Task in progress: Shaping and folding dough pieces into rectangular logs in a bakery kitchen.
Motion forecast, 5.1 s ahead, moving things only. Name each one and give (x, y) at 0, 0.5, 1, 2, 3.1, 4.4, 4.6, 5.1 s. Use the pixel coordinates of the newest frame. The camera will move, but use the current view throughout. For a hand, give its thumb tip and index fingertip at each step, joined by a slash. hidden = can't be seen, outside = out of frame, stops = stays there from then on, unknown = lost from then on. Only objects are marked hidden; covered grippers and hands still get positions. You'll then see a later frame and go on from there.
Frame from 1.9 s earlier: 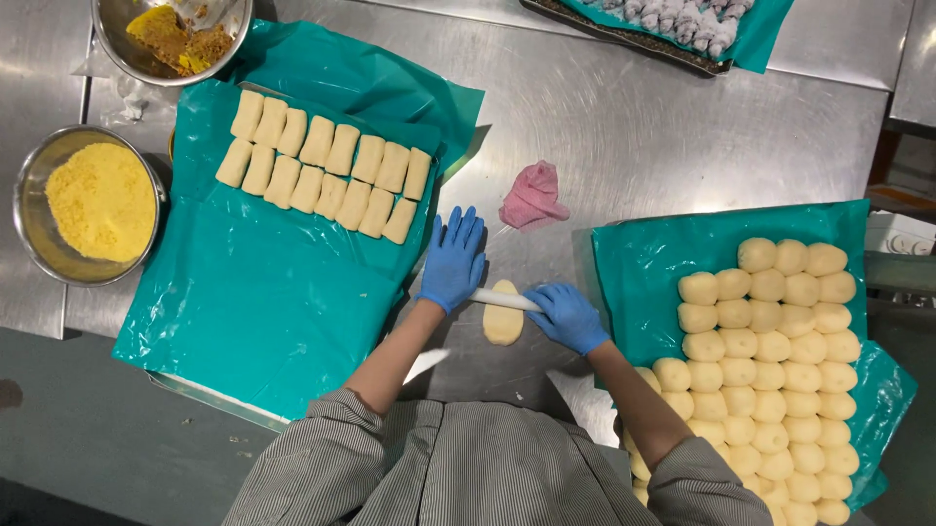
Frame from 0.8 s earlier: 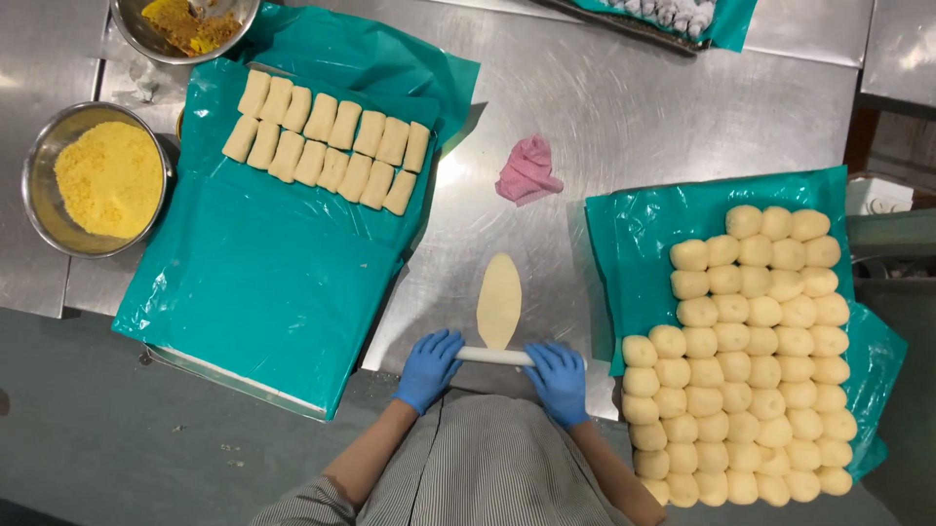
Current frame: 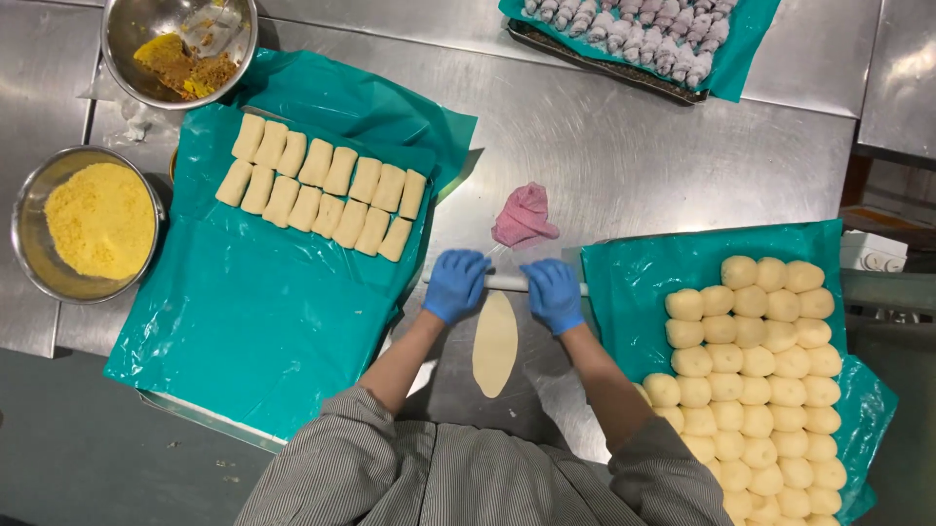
white rolling pin: (506, 282) (511, 239) stops
pale dough piece: (494, 343) (494, 345) (493, 351) (492, 353) (495, 347) (494, 342) (497, 344) (471, 367)
left hand: (482, 278)/(486, 260) (493, 317)/(496, 288) (488, 326)/(490, 303) (490, 390)/(487, 325) (486, 350)/(465, 294) (493, 343)/(487, 330) (492, 345)/(488, 341) (479, 339)/(492, 333)
right hand: (531, 278)/(524, 265) (505, 312)/(504, 284) (505, 325)/(505, 301) (491, 388)/(506, 328) (499, 353)/(513, 306) (494, 343)/(496, 317) (497, 349)/(499, 336) (491, 370)/(478, 367)

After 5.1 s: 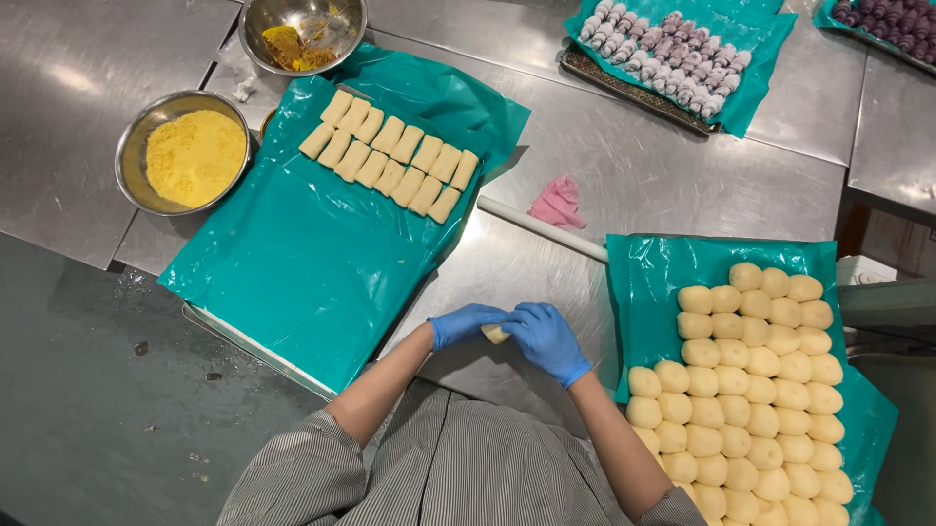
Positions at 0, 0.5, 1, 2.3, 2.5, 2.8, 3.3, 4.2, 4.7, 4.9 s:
white rolling pin: (543, 228) (543, 228) (543, 228) (543, 228) (543, 228) (543, 228) (543, 228) (543, 228) (530, 239) (522, 267)
pale dough piece: (497, 332) (492, 296) (430, 244) (437, 235) (437, 235) (437, 235) (426, 234) stops
pale dough piece: (695, 300) (695, 300) (695, 300) (713, 281) (710, 292) (724, 299) (532, 316) (519, 311) (526, 310) (529, 310)
left hand: (503, 322)/(512, 324) (491, 299)/(491, 284) (431, 237)/(431, 233) (484, 270)/(488, 255) (505, 321)/(515, 306) (410, 242)/(408, 230) (416, 239)/(409, 230) (516, 319)/(511, 298) (537, 331)/(538, 299) (519, 307)/(523, 278)
right hand: (515, 337)/(505, 329) (502, 297)/(511, 276) (514, 298)/(519, 281) (698, 292)/(698, 275) (685, 299)/(707, 284) (711, 310)/(711, 288) (524, 321)/(528, 298) (523, 327)/(532, 321) (556, 271)/(563, 248) (547, 301)/(553, 282)

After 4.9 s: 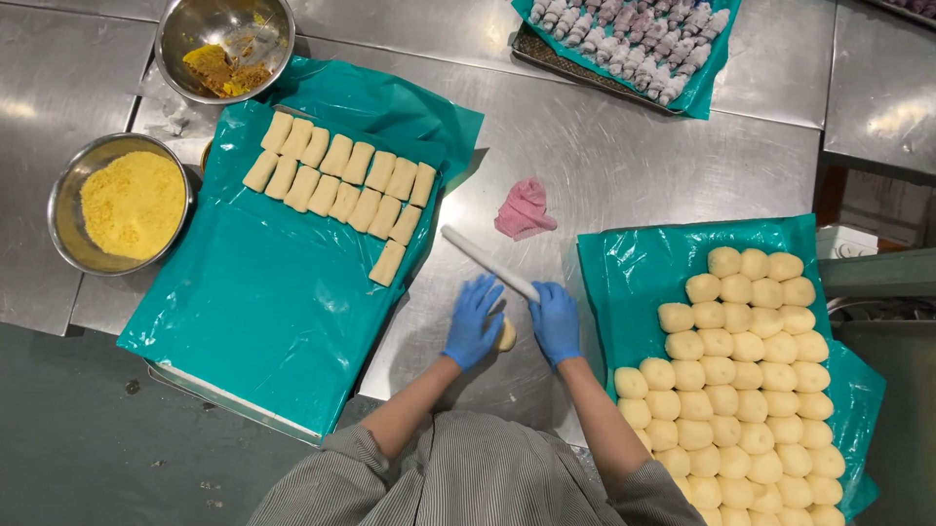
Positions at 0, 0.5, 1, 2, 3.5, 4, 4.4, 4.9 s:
white rolling pin: (500, 272) (505, 329) (501, 299) (505, 369) (505, 246) stops
pale dough piece: (503, 333) (504, 329) (502, 326) (505, 333) (501, 346) (498, 359) (499, 348) (497, 358)
left hand: (500, 316)/(501, 286) (479, 324)/(476, 294) (482, 264)/(477, 234) (480, 365)/(465, 329) (503, 322)/(506, 291) (495, 342)/(498, 314) (492, 352)/(487, 314) (495, 400)/(495, 331)
right hand: (530, 303)/(534, 283) (529, 338)/(542, 307) (521, 319)/(520, 300) (528, 372)/(542, 340) (510, 314)/(512, 284) (510, 341)/(510, 316) (515, 348)/(526, 313) (498, 387)/(510, 330)

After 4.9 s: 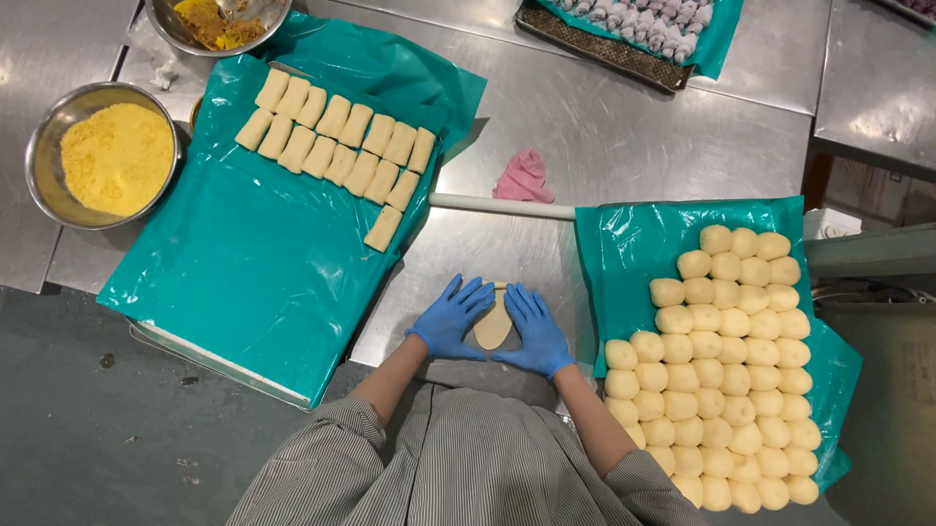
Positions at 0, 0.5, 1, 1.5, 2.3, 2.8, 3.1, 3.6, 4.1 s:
pale dough piece: (493, 317) (493, 308) (496, 300) (495, 304) (495, 307) (497, 315) (480, 328) (409, 263) (385, 220)
left hand: (488, 360)/(490, 293) (488, 321)/(468, 266) (491, 310)/(477, 261) (490, 320)/(485, 283) (489, 321)/(488, 294) (487, 325)/(487, 314) (477, 315)/(490, 306) (405, 262)/(405, 250) (379, 212)/(375, 206)
right hand: (491, 347)/(505, 292) (491, 337)/(511, 283) (499, 313)/(519, 263) (496, 318)/(508, 282) (498, 315)/(505, 289) (496, 322)/(497, 314) (498, 330)/(485, 322) (409, 260)/(411, 238) (388, 213)/(400, 192)

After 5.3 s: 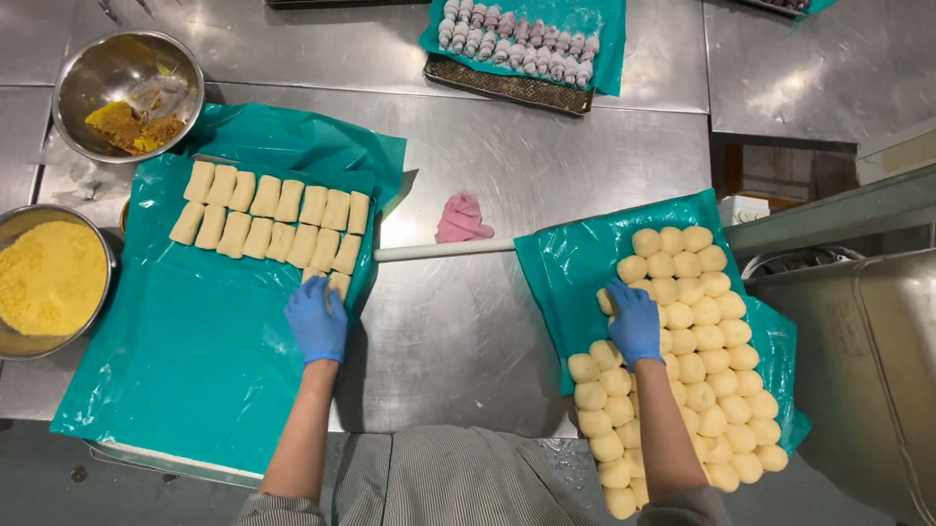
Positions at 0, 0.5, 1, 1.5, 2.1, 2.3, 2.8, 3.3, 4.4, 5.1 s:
white rolling pin: (446, 250) (446, 250) (446, 250) (446, 250) (446, 250) (446, 250) (456, 269) (456, 369) (462, 340) (473, 394)
pale dough piece: (312, 281) (322, 304) stops
pale dough piece: (645, 241) (645, 241) (657, 237) (617, 238) (461, 353) (461, 354) (462, 356) (463, 358) (462, 346) (466, 350)
left hand: (337, 293)/(329, 279) (443, 372)/(441, 361) (442, 372)/(441, 361) (454, 340)/(452, 325) (455, 355)/(448, 344) (487, 360)/(487, 335) (488, 352)/(479, 320) (446, 376)/(437, 345) (435, 282)/(429, 258) (447, 400)/(436, 367)
right hand: (617, 309)/(610, 282) (595, 357)/(599, 351) (662, 240)/(659, 213) (612, 253)/(628, 221) (465, 355)/(471, 333) (524, 299)/(538, 279) (495, 286)/(498, 257) (506, 378)/(498, 357) (494, 309)/(490, 297) (493, 403)/(502, 369)

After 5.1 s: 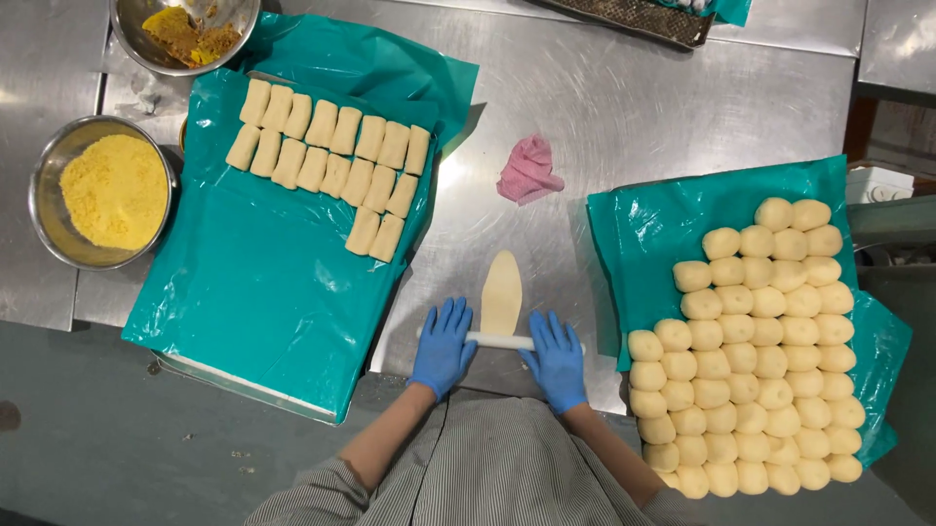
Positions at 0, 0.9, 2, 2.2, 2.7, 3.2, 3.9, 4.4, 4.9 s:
white rolling pin: (500, 340) (505, 220) stops
pale dough piece: (500, 297) (499, 314) (494, 320) (495, 314) (496, 322) (498, 312) stops
left hand: (475, 343)/(467, 310) (497, 276)/(503, 262) (492, 306)/(495, 276) (486, 313)/(490, 292) (490, 365)/(489, 296) (495, 349)/(482, 281) (495, 319)/(481, 263) (493, 321)/(486, 288) (491, 320)/(488, 289)
right hand: (521, 352)/(535, 319) (518, 274)/(517, 257) (507, 301)/(509, 270) (510, 305)/(507, 286) (497, 349)/(521, 291) (494, 346)/(519, 288) (496, 334)/(517, 270) (499, 318)/(509, 286) (501, 321)/(505, 296)

